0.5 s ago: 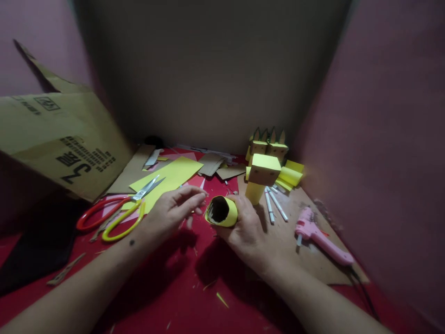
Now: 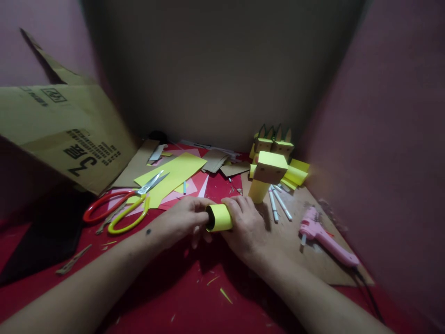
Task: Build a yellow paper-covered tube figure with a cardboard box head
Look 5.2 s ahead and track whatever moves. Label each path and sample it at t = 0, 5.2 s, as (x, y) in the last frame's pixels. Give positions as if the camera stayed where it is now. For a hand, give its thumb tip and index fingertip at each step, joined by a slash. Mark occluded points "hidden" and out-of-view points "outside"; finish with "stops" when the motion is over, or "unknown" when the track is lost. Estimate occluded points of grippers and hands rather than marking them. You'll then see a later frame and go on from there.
right hand: (219, 218)/(220, 205) (213, 244)/(215, 214)

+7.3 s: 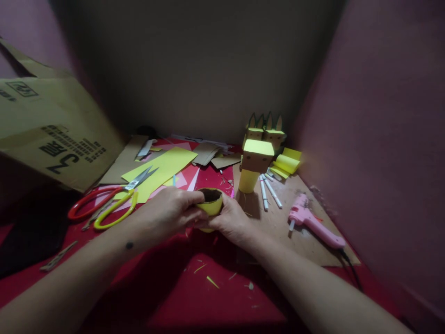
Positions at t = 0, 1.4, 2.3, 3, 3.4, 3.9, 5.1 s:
long yellow paper-covered tube: (210, 208) (206, 197) (203, 191) (202, 184) (204, 189) (205, 191) (208, 190)
left hand: (205, 216)/(205, 219) (203, 197)/(207, 194) (203, 202)/(206, 186) (198, 187)/(193, 177) (211, 207)/(208, 191) (215, 209)/(214, 189) (196, 191)/(198, 193)
right hand: (191, 231)/(201, 203) (203, 215)/(204, 188) (199, 217)/(208, 181) (208, 201)/(214, 176) (204, 203)/(209, 178) (198, 210)/(205, 182) (221, 190)/(225, 175)

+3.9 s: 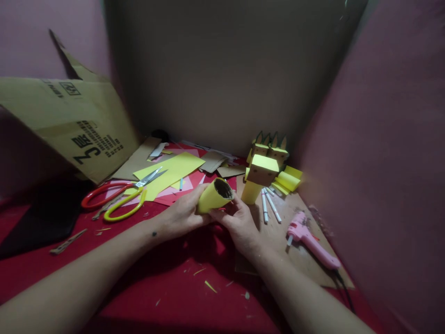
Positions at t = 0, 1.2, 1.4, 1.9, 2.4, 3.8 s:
left hand: (221, 215)/(221, 196) (206, 195)/(206, 197) (205, 191)/(204, 196) (208, 187)/(206, 199) (207, 193)/(203, 204) (203, 178)/(205, 188)
right hand: (208, 212)/(214, 188) (229, 197)/(232, 183) (223, 203)/(231, 187) (220, 204)/(229, 190) (216, 209)/(227, 193) (223, 198)/(230, 192)

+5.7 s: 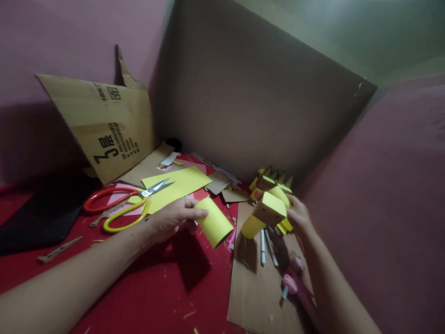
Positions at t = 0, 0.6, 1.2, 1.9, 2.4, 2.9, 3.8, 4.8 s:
long yellow paper-covered tube: (213, 221) (211, 237) (203, 191) (221, 222) (221, 226) (213, 208) (212, 203) (251, 215)
short yellow paper-covered tube: (280, 195) (292, 220) (219, 238) (215, 247) stops
yellow tube figure with cardboard box head: (264, 214) (264, 214) (264, 214) (264, 214) (264, 214) (264, 214) (280, 237) (280, 251)
left hand: (212, 215)/(208, 219) (213, 227)/(205, 233) (200, 191)/(196, 197) (217, 225)/(216, 226) (215, 239)/(223, 200) (214, 222)/(216, 196) (213, 212)/(214, 195) (269, 235)/(255, 195)
right hand: (280, 204)/(283, 196) (307, 231)/(288, 219) (215, 258)/(225, 238) (219, 248)/(237, 211) (222, 253)/(234, 222) (264, 220)/(298, 215) (299, 227)/(287, 208) (291, 245)/(281, 211)

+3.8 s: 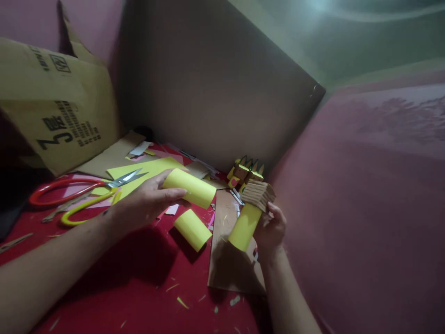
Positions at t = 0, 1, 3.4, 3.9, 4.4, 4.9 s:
long yellow paper-covered tube: (190, 188) (227, 195) hidden hidden (196, 203) (196, 203)
yellow tube figure with cardboard box head: (251, 213) (253, 222) (271, 247) (320, 271) (371, 330) (324, 303)
pink hot glue gun: (270, 258) (270, 258) (270, 258) (270, 258) (268, 251) (260, 244)
left hand: (191, 194)/(191, 181) (240, 206)/(229, 176) unknown
right hand: (266, 203)/(257, 190) (259, 216)/(252, 192) (286, 229)/(268, 204) (335, 253)/(303, 223) (379, 316)/(343, 255) (323, 270)/(305, 261)

